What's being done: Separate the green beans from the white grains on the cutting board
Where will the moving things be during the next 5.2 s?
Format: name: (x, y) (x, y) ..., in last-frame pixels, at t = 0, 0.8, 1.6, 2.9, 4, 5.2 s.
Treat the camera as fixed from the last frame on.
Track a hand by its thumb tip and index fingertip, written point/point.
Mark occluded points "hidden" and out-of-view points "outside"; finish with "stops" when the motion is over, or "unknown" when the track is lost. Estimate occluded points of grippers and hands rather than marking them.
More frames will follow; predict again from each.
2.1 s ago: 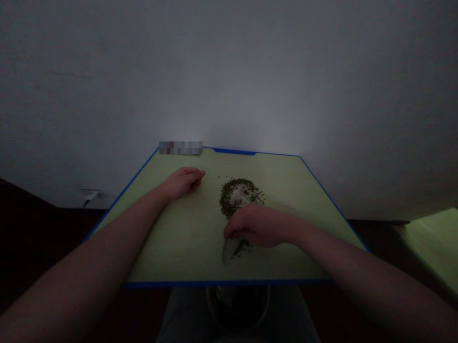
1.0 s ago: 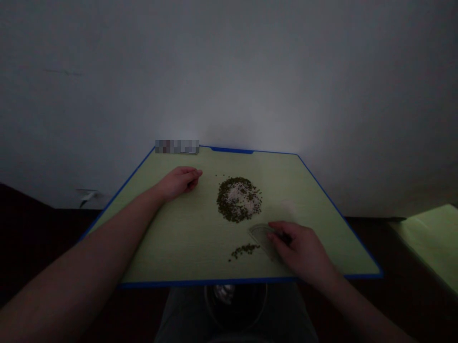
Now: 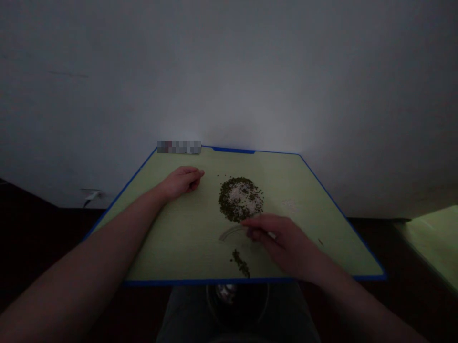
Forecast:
clear plastic protractor: (237, 235) (244, 256) (242, 244) (235, 260) (268, 223) (259, 225)
small cluster of green beans: (240, 263) (246, 272) (244, 274) hidden hidden hidden
right hand: (256, 232)/(241, 225) (258, 246)/(239, 241) (260, 240)/(244, 232) (256, 258)/(237, 248) (282, 233)/(268, 223) (271, 233)/(258, 224)

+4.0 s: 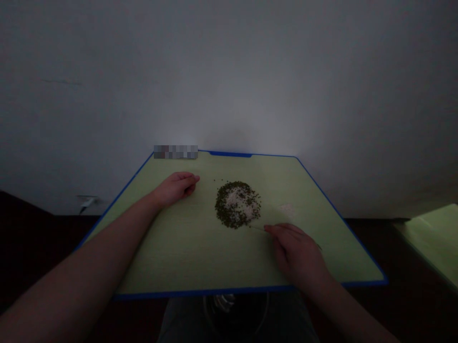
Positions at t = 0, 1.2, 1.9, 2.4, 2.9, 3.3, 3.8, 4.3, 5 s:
clear plastic protractor: (264, 229) (255, 231) (251, 228) (247, 226) (244, 226) (241, 227) (236, 228) (260, 227) (240, 240)
small cluster of green beans: hidden hidden hidden hidden (235, 229) (235, 229) (231, 232) (231, 246) (230, 247)
right hand: (278, 239)/(264, 229) (267, 239)/(253, 231) (264, 238)/(250, 229) (260, 236)/(248, 227) (256, 236)/(244, 229) (254, 233)/(241, 226) (250, 235)/(236, 229) (275, 235)/(264, 225) (251, 241)/(244, 228)

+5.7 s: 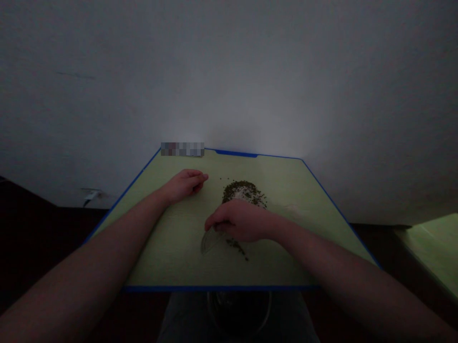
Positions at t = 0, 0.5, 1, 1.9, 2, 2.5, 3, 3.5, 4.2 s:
clear plastic protractor: (210, 238) (240, 248) (261, 266) (231, 254) (235, 258) (253, 271) (284, 248) (270, 243) (283, 221)
small cluster of green beans: (237, 247) (246, 258) (257, 279) (243, 281) (243, 281) hidden hidden hidden hidden
right hand: (219, 227)/(205, 231) (251, 238)/(233, 238) (274, 260)/(257, 250) (244, 243)/(226, 239) (248, 248)/(231, 246) (270, 265)/(251, 256) (302, 255)/(291, 242) (285, 259)/(271, 249) (294, 233)/(283, 225)

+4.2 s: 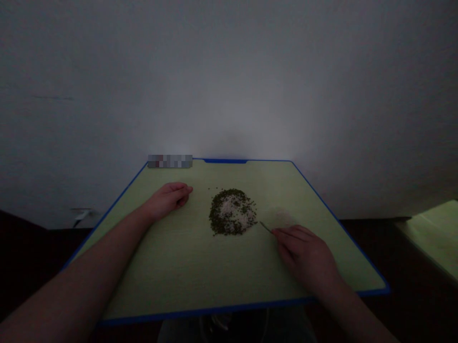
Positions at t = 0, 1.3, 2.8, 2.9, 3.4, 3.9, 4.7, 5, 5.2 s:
clear plastic protractor: (269, 231) (252, 228) (265, 239) (265, 240) (260, 245) (253, 250) (237, 247) (229, 261) (225, 250)
right hand: (280, 242)/(270, 234) (263, 239)/(249, 231) (278, 252)/(264, 242) (278, 253)/(265, 245) (275, 255)/(261, 248) (269, 262)/(256, 253) (250, 255)/(238, 247) (245, 273)/(230, 262) (239, 260)/(226, 253)

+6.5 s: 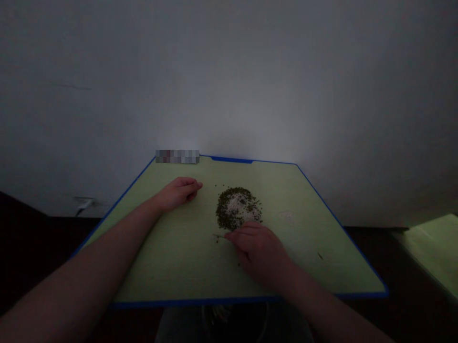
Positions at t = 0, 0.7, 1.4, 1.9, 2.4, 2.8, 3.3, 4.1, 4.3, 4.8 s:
clear plastic protractor: (223, 236) (226, 238) (225, 246) (225, 248) (220, 257) (247, 256) (242, 252) (234, 278) (240, 281) (242, 283)
right hand: (237, 244)/(224, 238) (240, 247)/(228, 242) (241, 254)/(227, 249) (242, 258)/(228, 252) (237, 255)/(221, 259) (265, 257)/(253, 257) (256, 252)/(246, 245) (246, 266)/(230, 265) (254, 275)/(239, 274) (256, 277)/(242, 271)

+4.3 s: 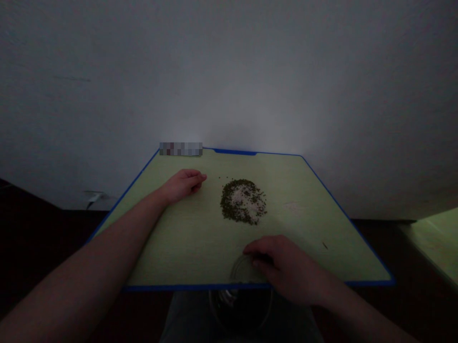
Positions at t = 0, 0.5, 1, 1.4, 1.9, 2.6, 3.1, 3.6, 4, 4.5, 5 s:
clear plastic protractor: (245, 268) (247, 270) (229, 278) (196, 258) (222, 230) (258, 236) (258, 240) (276, 234) (271, 229) (269, 233) (278, 223)
right hand: (258, 262)/(244, 261) (261, 264)/(247, 259) (246, 267)/(228, 268) (205, 290)/(195, 269) (221, 254)/(215, 238) (271, 262)/(256, 242) (272, 264)/(257, 248) (291, 253)/(276, 240) (285, 246)/(271, 235) (285, 251)/(271, 239) (293, 238)/(279, 228)

